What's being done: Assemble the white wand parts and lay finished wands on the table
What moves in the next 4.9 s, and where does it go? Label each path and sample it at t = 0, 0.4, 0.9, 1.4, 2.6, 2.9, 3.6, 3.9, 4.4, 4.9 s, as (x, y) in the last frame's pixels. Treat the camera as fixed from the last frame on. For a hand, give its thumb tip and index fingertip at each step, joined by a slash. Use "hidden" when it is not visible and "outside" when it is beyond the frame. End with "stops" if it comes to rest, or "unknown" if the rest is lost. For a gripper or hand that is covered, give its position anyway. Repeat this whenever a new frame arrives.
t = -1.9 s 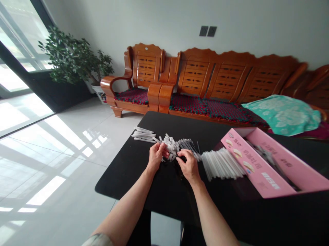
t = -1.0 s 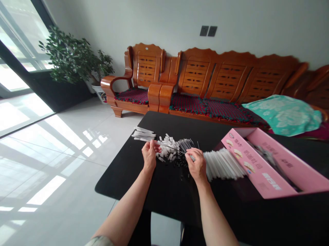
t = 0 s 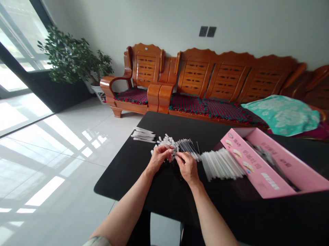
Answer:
white wand tube: (174, 153) (178, 157) (189, 157) (212, 152) hidden hidden hidden hidden hidden hidden
white wand tube: hidden hidden hidden hidden (144, 143) (141, 147) (172, 150) (164, 148) stops
left hand: (172, 149)/(173, 148) (170, 147)/(172, 147) (157, 140)/(159, 143) (163, 145)/(161, 145) (148, 146)/(152, 141) (148, 145)/(149, 145) (170, 149)/(170, 149) (165, 143)/(168, 147) stops
right hand: (177, 156)/(175, 154) (177, 156)/(173, 160) (184, 155)/(180, 154) (213, 154)/(212, 152) (214, 155)/(212, 153) (212, 155)/(209, 153) (184, 154)/(180, 151) (179, 156)/(176, 152) (180, 156)/(176, 159) (179, 156)/(176, 158)

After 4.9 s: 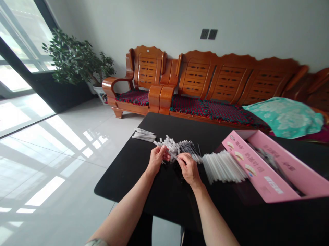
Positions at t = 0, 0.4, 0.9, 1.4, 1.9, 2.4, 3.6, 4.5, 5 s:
white wand tube: (166, 150) (165, 150) (165, 150) (165, 150) (165, 150) (161, 149) (154, 145) (173, 154) (176, 158)
thin dark inner rod: hidden hidden hidden hidden hidden (174, 156) (195, 150) hidden hidden
right hand: (180, 158)/(177, 160) (179, 158)/(176, 160) (178, 158)/(178, 159) (178, 158)/(177, 159) (177, 159)/(177, 158) (181, 159)/(181, 160) (202, 157)/(199, 160) (178, 159)/(176, 156) (178, 159)/(174, 164)

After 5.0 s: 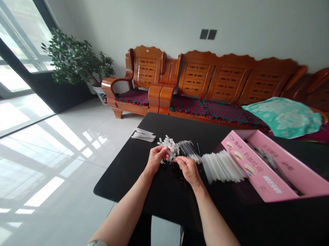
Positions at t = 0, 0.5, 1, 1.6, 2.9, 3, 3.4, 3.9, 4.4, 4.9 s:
white wand tube: (176, 158) (176, 158) (176, 158) (177, 158) (226, 162) hidden hidden hidden hidden hidden
white wand tube: hidden hidden hidden hidden hidden hidden (143, 140) (140, 149) (174, 153) (169, 151)
left hand: (168, 147)/(170, 150) (168, 147)/(170, 150) (167, 147)/(169, 150) (169, 148)/(170, 150) (162, 146)/(162, 146) (156, 144)/(158, 143) (149, 146)/(153, 140) (152, 145)/(154, 145) (175, 154)/(178, 154) (169, 147)/(171, 148)
right hand: (177, 158)/(174, 163) (177, 158)/(173, 164) (175, 159)/(172, 164) (176, 158)/(173, 165) (222, 159)/(222, 155) (217, 157)/(216, 153) (214, 156)/(212, 154) (207, 155)/(206, 152) (180, 157)/(177, 156) (183, 156)/(181, 156)

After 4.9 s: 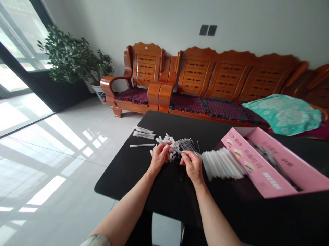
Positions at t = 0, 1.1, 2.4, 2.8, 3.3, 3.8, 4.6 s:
white wand tube: (169, 150) (165, 147) (165, 147) (160, 145) (159, 145) (151, 143) (175, 154)
thin dark inner rod: hidden hidden hidden (174, 153) (174, 152) (191, 147) hidden
left hand: (169, 145)/(171, 146) (166, 143)/(167, 148) (166, 143)/(168, 147) (162, 142)/(164, 145) (162, 142)/(164, 145) (153, 140)/(155, 142) (167, 145)/(170, 145)
right hand: (183, 154)/(181, 154) (177, 157)/(177, 160) (178, 156)/(177, 161) (181, 156)/(182, 158) (182, 154)/(180, 154) (197, 154)/(196, 154) (179, 156)/(177, 160)

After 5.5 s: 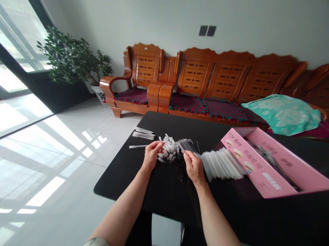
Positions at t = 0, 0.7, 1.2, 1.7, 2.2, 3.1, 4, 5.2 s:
white wand tube: (188, 157) (227, 162) hidden hidden hidden hidden hidden hidden
white wand tube: (141, 146) (141, 146) (141, 146) (145, 147) (174, 152) (166, 148) stops
left hand: (162, 143)/(164, 143) (167, 149)/(166, 148) (147, 145)/(150, 141) (154, 143)/(156, 143) (174, 152)/(177, 150) (167, 145)/(168, 149) stops
right hand: (186, 154)/(182, 152) (223, 160)/(223, 159) (220, 156)/(219, 154) (204, 153)/(203, 149) (183, 155)/(182, 160) (179, 156)/(178, 162) stops

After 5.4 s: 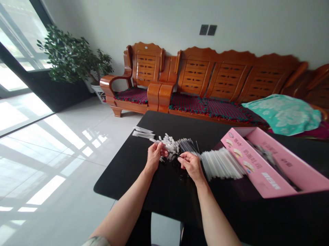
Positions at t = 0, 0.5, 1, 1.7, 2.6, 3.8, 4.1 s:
white wand tube: (160, 146) (160, 145) (146, 144) (167, 148) (178, 156) (182, 160) (190, 156)
thin dark inner rod: (173, 153) (174, 153) (187, 150) (190, 146) hidden hidden hidden
left hand: (163, 142)/(164, 146) (163, 142)/(165, 146) (149, 139)/(152, 143) (168, 145)/(171, 147) (170, 147)/(172, 149) (162, 142)/(164, 145) (165, 144)/(164, 142)
right hand: (179, 157)/(180, 159) (180, 156)/(179, 155) (193, 153)/(191, 154) (194, 152)/(191, 150) (179, 157)/(176, 162) (179, 158)/(177, 165) (188, 153)/(184, 151)

